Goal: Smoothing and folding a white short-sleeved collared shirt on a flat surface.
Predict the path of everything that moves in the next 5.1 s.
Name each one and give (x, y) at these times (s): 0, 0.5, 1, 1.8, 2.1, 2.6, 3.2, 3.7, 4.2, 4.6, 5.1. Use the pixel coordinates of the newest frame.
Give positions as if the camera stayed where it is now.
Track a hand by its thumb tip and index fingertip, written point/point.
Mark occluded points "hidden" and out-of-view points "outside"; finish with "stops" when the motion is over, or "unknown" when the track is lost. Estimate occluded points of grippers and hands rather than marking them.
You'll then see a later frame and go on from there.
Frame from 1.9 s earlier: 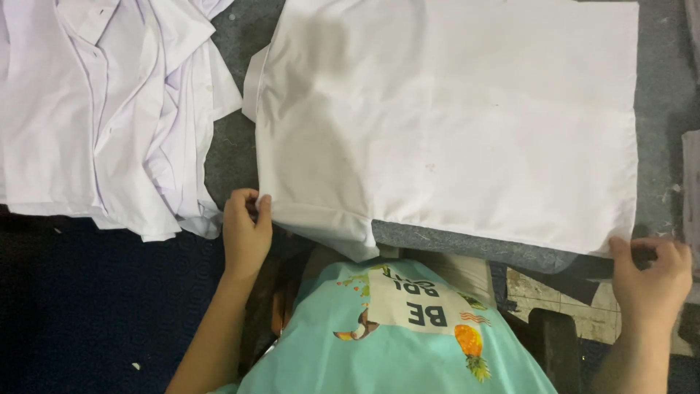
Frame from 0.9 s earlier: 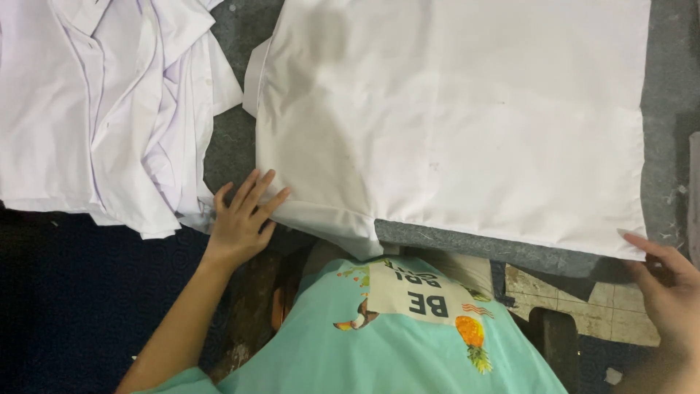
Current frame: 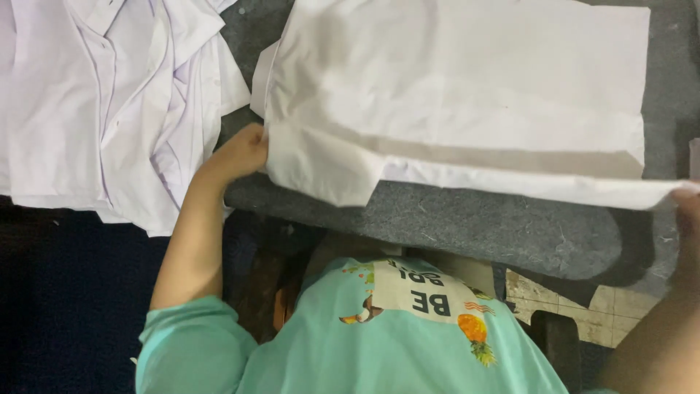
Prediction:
white short-sleeved collared shirt: (455, 104) (462, 84) (465, 82) (461, 90) (460, 90) (458, 96) (459, 96) (463, 95) (462, 89) (461, 94) (459, 99)
left hand: (280, 135)/(276, 156) (292, 70)/(292, 95) (265, 96)/(275, 110) (281, 103)/(272, 142) (277, 97)/(274, 124) (276, 119)/(278, 125) (281, 119)/(280, 130) (281, 123)/(273, 119) (403, 186)/(405, 148) (385, 169)/(381, 134) (287, 107)/(273, 103)
right hand: (679, 191)/(674, 190) (647, 154)/(640, 160) (673, 159)/(673, 155) (650, 154)/(650, 165) (650, 145)/(654, 151) (644, 157)/(648, 164) (638, 160)/(641, 164) (636, 156)/(647, 165) (488, 155)/(496, 132) (538, 158)/(563, 138) (626, 177)/(638, 180)

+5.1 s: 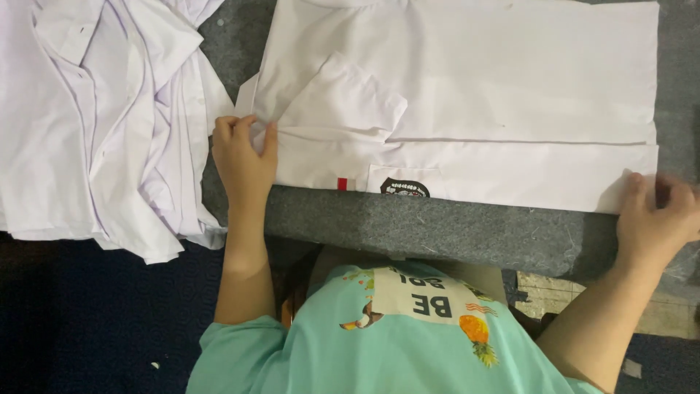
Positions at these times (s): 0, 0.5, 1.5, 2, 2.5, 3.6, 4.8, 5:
left hand: (273, 125)/(258, 122) (285, 117)/(270, 135) (245, 126)/(234, 121) (256, 169)/(248, 170) (252, 165)/(251, 169) (260, 159)/(249, 148) (367, 181)/(371, 158) (401, 179)/(402, 148)
right hand: (641, 176)/(654, 178) (649, 186)/(655, 187) (643, 193)/(656, 194) (654, 205)/(653, 217) (642, 205)/(656, 239) (639, 126)/(656, 121) (405, 196)/(408, 161) (409, 203)/(410, 162)

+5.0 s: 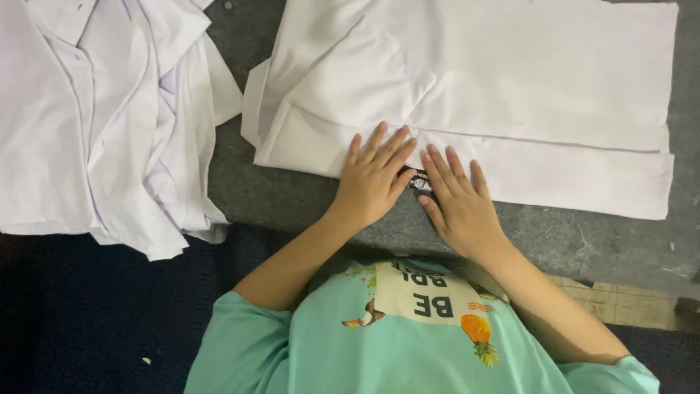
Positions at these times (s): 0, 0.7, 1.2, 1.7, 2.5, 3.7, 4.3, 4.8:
left hand: (414, 174)/(416, 143) (298, 164)/(279, 140) (267, 164)/(258, 166) (262, 163)/(257, 164) (263, 167)/(262, 161) (433, 180)/(436, 144) (352, 170)/(340, 144) (370, 149)/(358, 114)
right hand: (422, 199)/(424, 157) (655, 182)/(680, 172) (650, 205)/(660, 207) (663, 202)/(673, 207) (661, 201)/(668, 205) (499, 187)/(505, 151) (644, 168)/outside (390, 79)/(406, 44)

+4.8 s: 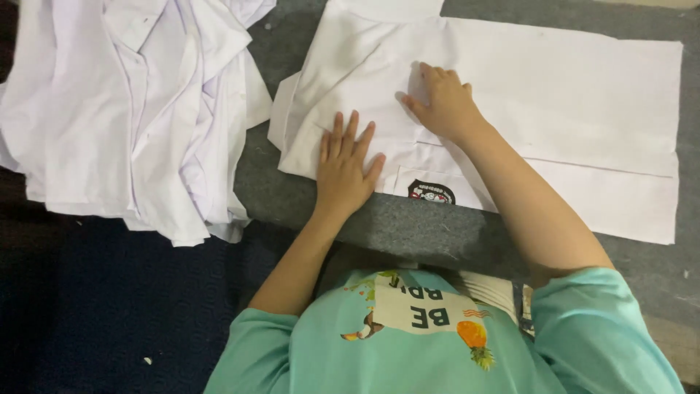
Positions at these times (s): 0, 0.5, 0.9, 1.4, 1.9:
left hand: (382, 156)/(374, 124) (316, 118)/(312, 105) (346, 128)/(348, 104) (337, 128)/(335, 87) (350, 141)/(331, 91)
right hand: (405, 95)/(422, 65) (384, 164)/(379, 140) (417, 150)/(424, 137) (405, 154)/(410, 128) (409, 159)/(407, 137)

